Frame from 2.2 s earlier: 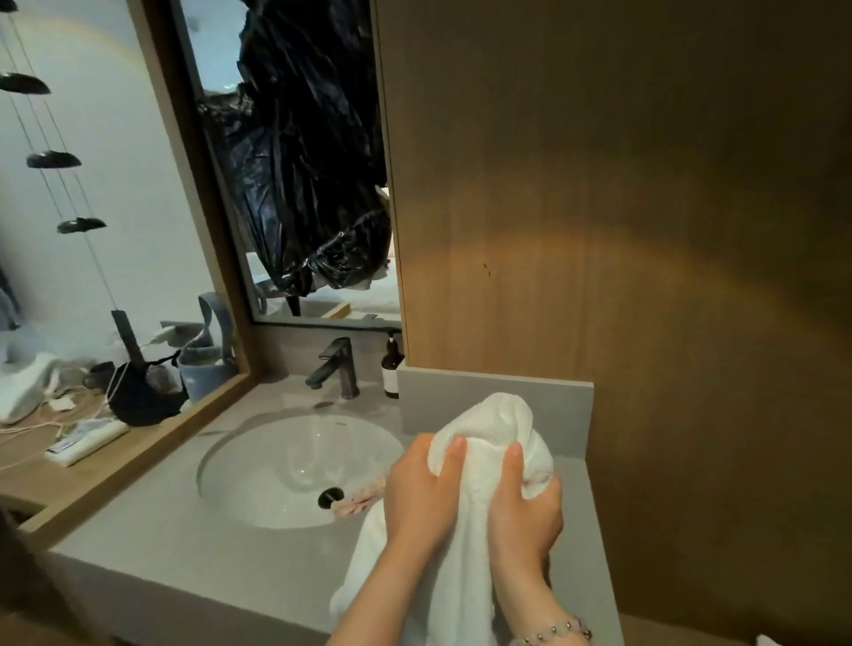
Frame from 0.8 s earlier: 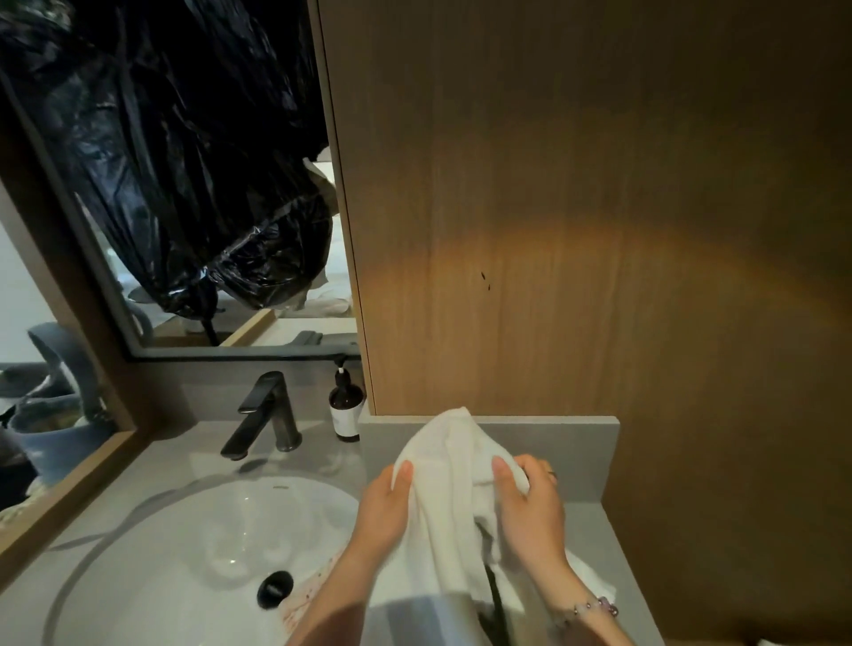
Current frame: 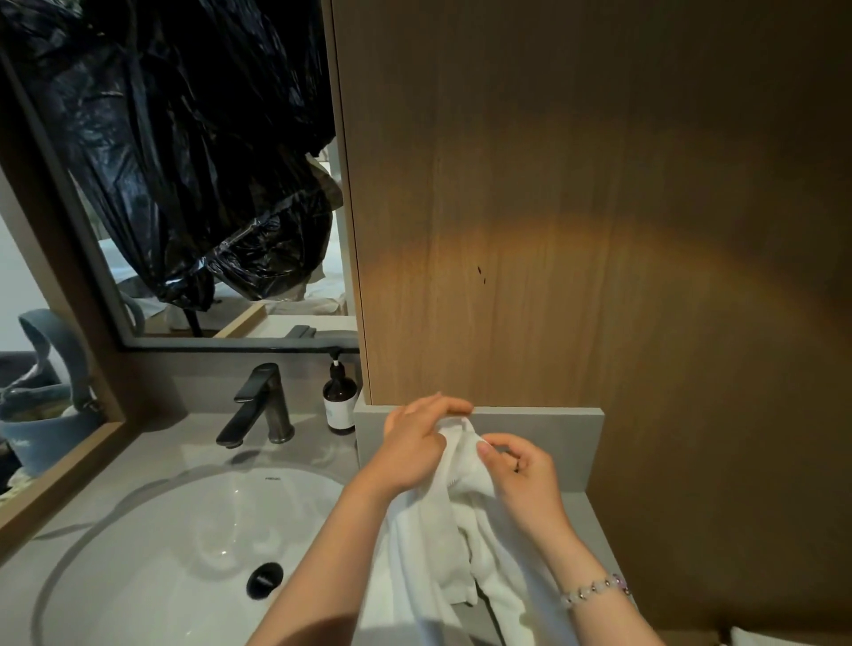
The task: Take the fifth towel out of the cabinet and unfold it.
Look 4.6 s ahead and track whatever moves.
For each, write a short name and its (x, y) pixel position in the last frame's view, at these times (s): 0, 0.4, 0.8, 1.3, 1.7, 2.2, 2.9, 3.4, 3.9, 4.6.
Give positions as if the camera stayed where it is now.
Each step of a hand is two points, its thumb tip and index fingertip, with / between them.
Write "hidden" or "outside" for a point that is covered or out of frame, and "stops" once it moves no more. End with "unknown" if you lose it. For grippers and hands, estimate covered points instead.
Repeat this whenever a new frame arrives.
white towel: (453, 539) (462, 540) (440, 521) (436, 500) (456, 502) (454, 488) (464, 502) (476, 510) (487, 518) (480, 537)
left hand: (435, 438)/(474, 402) (456, 435)/(460, 442) (392, 386)/(394, 405) (400, 414)/(390, 370) (511, 466)/(484, 471) (475, 445)/(458, 450) (485, 432)/(479, 455) (493, 439)/(498, 446) (419, 454)/(417, 475) (484, 442)/(487, 454)
right hand: (480, 445)/(474, 446) (481, 439)/(474, 449) (484, 482)/(545, 493) (528, 453)/(565, 479) (511, 446)/(528, 476) (568, 420)/(571, 427) (528, 412)/(545, 414) (545, 423)/(543, 424) (596, 408)/(602, 418) (478, 487)/(514, 438)

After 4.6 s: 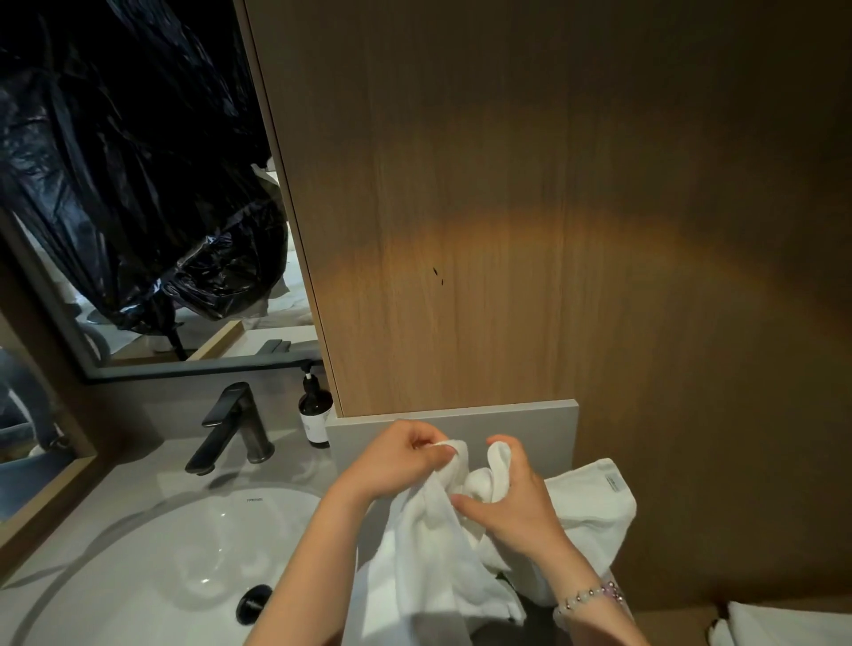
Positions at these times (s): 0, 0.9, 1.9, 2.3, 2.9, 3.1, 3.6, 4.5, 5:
white towel: (453, 546) (479, 525) (466, 491) (444, 493) (457, 500) (458, 512) (476, 534) (469, 528) (476, 535)
left hand: (451, 448)/(454, 461) (421, 514)/(428, 503) (391, 510)/(396, 518) (306, 445)/(331, 457) (422, 440)/(417, 440) (443, 433)/(435, 435) (454, 455)/(490, 431) (469, 480)/(466, 427) (494, 472)/(455, 478)
right hand: (449, 494)/(484, 441) (493, 415)/(503, 428) (544, 383)/(544, 401) (574, 404)/(567, 407) (478, 422)/(501, 450) (468, 430)/(468, 452) (483, 436)/(468, 426) (473, 398)/(452, 422) (523, 369)/(499, 396)

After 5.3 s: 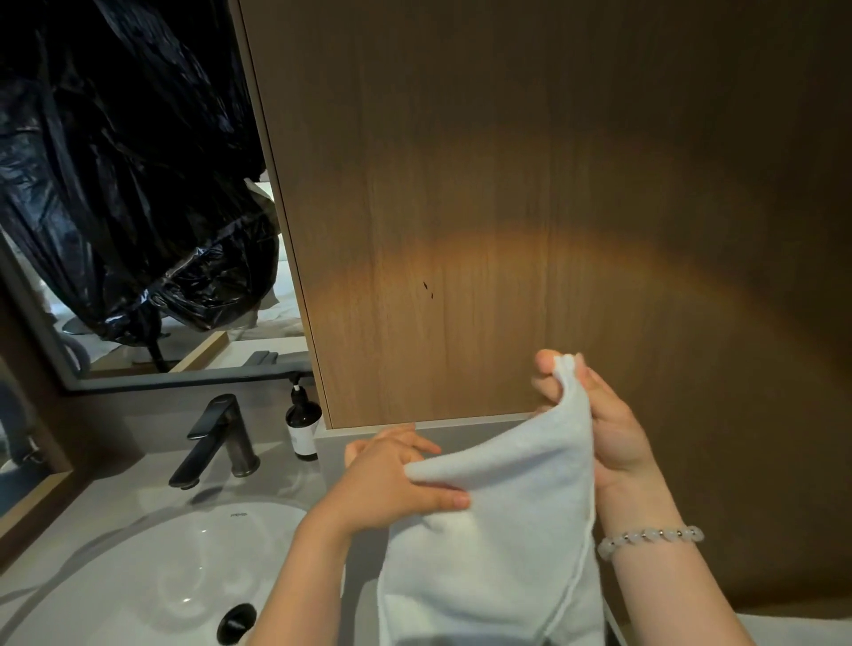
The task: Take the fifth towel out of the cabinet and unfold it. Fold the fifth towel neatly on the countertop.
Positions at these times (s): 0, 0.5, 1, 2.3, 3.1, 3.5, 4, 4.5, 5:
white towel: (499, 539) (504, 547) (491, 553) outside outside outside (452, 640) (454, 614) (456, 611)
left hand: (475, 507)/(446, 489) (393, 495)/(340, 512) (329, 495)/(329, 490) outside outside (270, 641)/(273, 644) (329, 525)/(333, 523) (341, 509)/(321, 509) (337, 511)/(321, 509)
right hand: (586, 368)/(547, 372) (594, 371)/(555, 369) (608, 367)/(583, 372) outside outside (741, 583)/(704, 560) (596, 495)/(584, 492) (572, 494)/(566, 496) (565, 484)/(567, 498)

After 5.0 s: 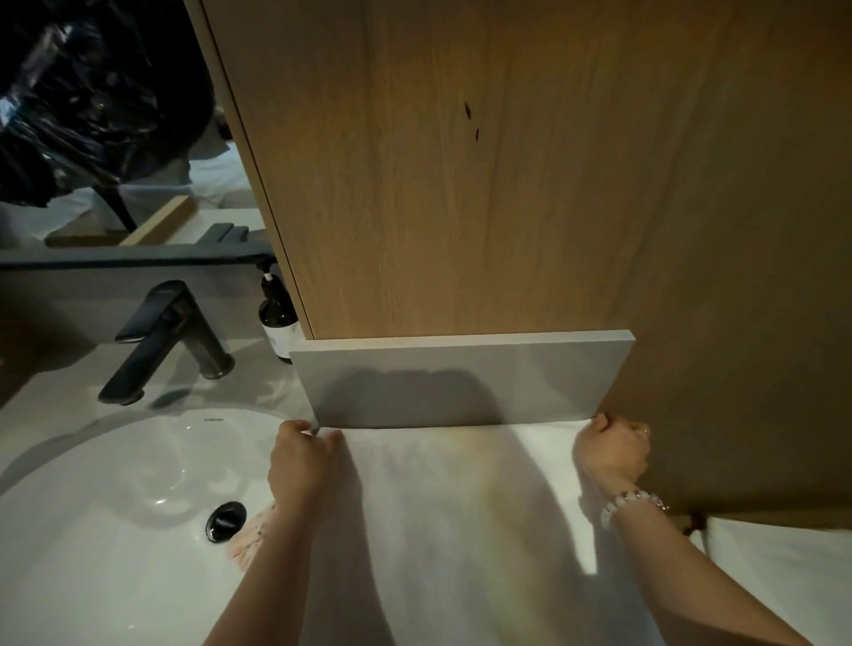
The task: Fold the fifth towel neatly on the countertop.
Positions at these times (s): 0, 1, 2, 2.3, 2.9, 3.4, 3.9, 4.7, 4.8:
white towel: (466, 546) (477, 565) (503, 642) outside outside outside outside outside outside
left hand: (326, 431)/(308, 426) (392, 497)/(340, 464) outside/(357, 606) outside outside outside outside outside outside
right hand: (607, 413)/(604, 425) (533, 483)/(565, 432) (589, 627)/(590, 554) outside outside outside outside outside outside

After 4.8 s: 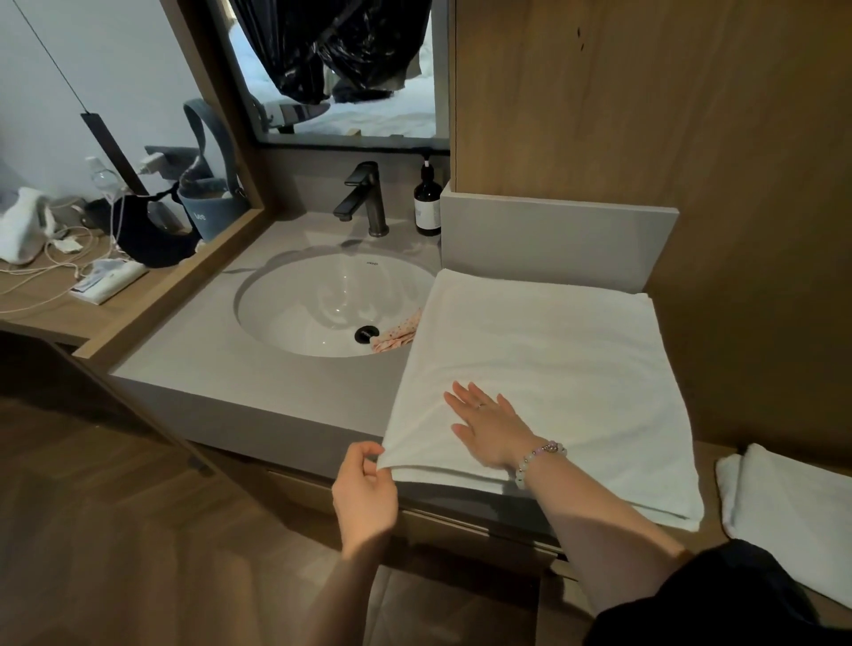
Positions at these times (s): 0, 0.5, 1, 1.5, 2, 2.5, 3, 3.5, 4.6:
white towel: (546, 384) (542, 386) (536, 387) (542, 394) (546, 394) (553, 392) (546, 380) (551, 365) (548, 338)
left hand: (385, 458)/(388, 451) (405, 467)/(390, 444) (400, 455)/(391, 445) (393, 460)/(385, 450) (390, 457)/(407, 429) (396, 442)/(400, 419) (385, 400)/(392, 393) (400, 356)/(406, 366) (433, 310)/(426, 320)
right hand: (454, 421)/(444, 388) (502, 409)/(516, 363) (670, 486)/(677, 501) (690, 521)/(701, 515) (717, 521)/(696, 487) (724, 513)/(709, 466) (719, 467)/(720, 443) (728, 415)/(721, 434) (677, 347)/(674, 360)

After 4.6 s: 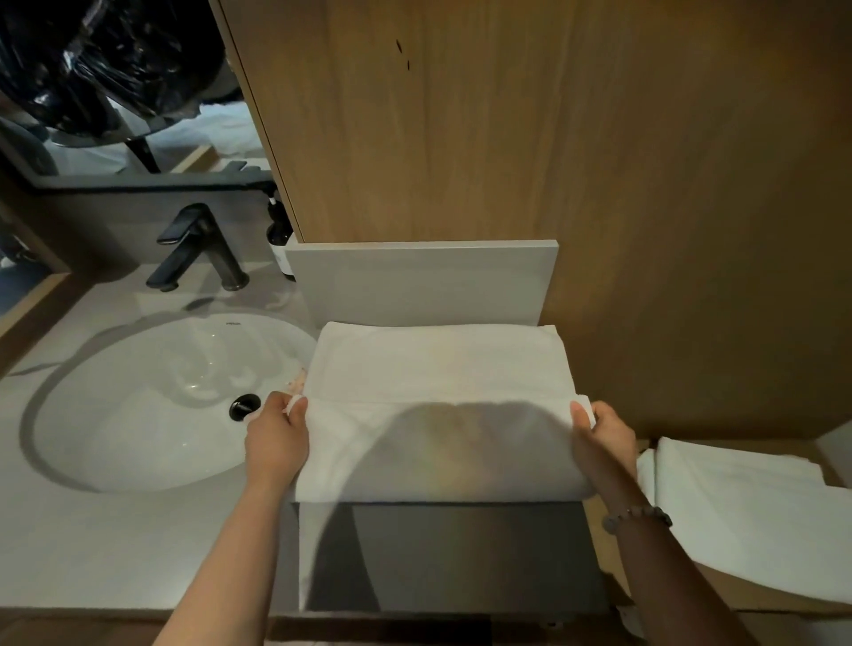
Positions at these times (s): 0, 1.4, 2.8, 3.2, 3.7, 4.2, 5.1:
white towel: (439, 410) (437, 414) (436, 418) (447, 416) (445, 412) (448, 412) (442, 440)
left hand: (296, 399)/(291, 409) (406, 412)/(395, 375) (323, 387)/(319, 410) (322, 353)/(308, 347) (326, 344)/(336, 350) (318, 339)/(326, 343) (272, 395)/(289, 394)
right hand: (577, 399)/(577, 413) (449, 419)/(460, 409) (558, 377)/(563, 366) (547, 362)/(542, 368) (544, 330)/(533, 345) (553, 327)/(538, 344) (578, 418)/(586, 412)

